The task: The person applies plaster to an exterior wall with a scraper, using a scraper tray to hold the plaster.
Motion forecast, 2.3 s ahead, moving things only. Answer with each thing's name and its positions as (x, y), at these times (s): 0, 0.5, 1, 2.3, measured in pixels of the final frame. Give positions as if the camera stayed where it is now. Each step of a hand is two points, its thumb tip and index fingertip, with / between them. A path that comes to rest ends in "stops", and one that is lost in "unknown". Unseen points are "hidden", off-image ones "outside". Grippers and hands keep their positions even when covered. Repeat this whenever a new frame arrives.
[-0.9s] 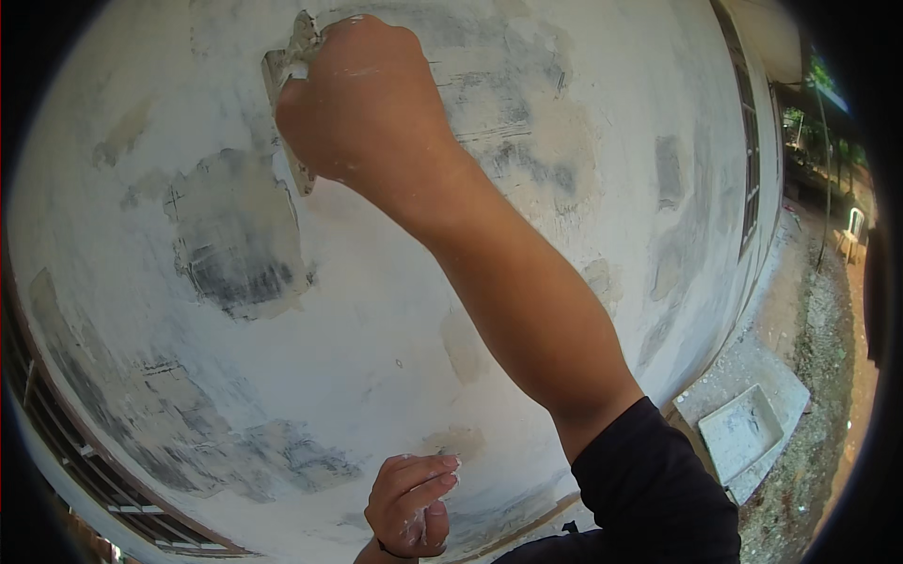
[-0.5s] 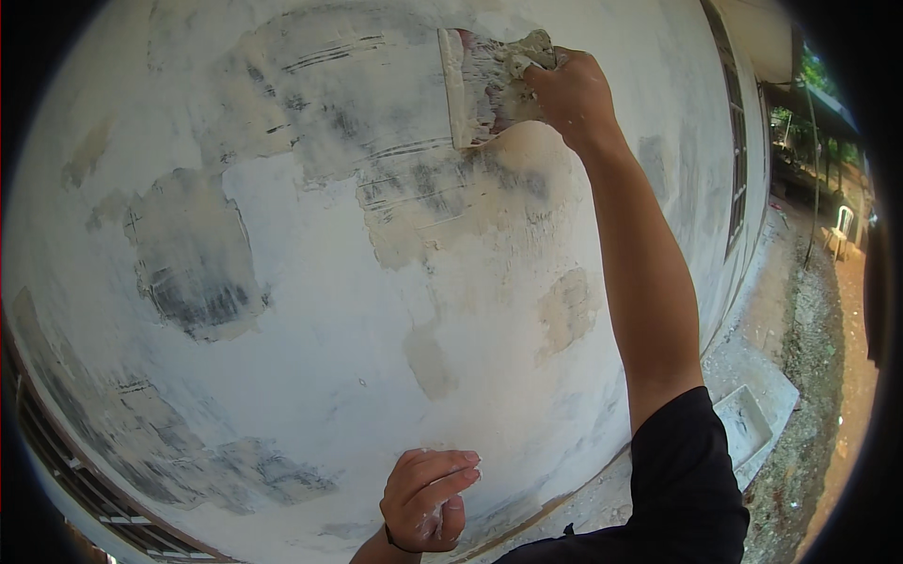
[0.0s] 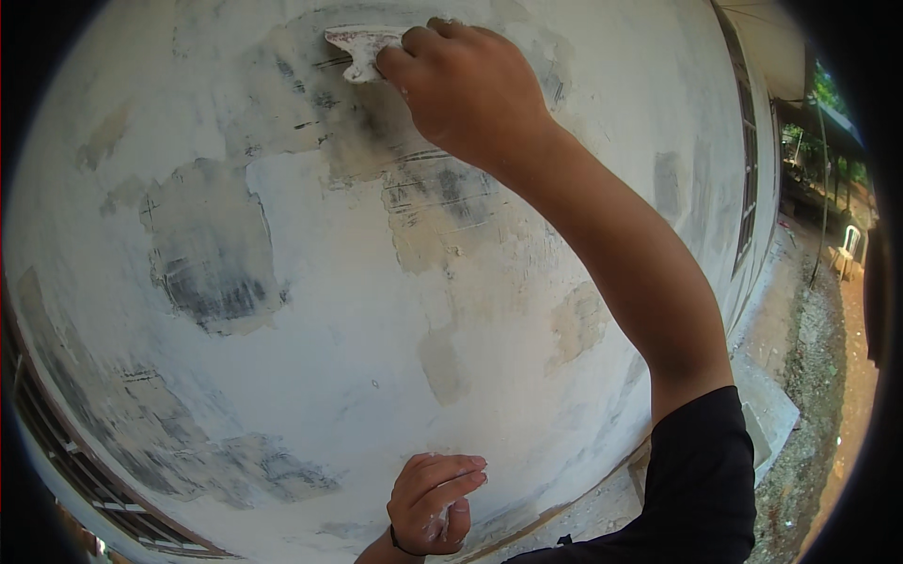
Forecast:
wide plaster-covered scraper: (361, 48) (456, 243) (416, 9) (422, 62)
left hand: (458, 488)/(480, 476) (456, 491)/(475, 475) (476, 487)/(495, 472) (478, 494)/(496, 475)
right hand: (408, 80)/(416, 76) (512, 248)/(506, 246) outside (450, 12)/(412, 5)

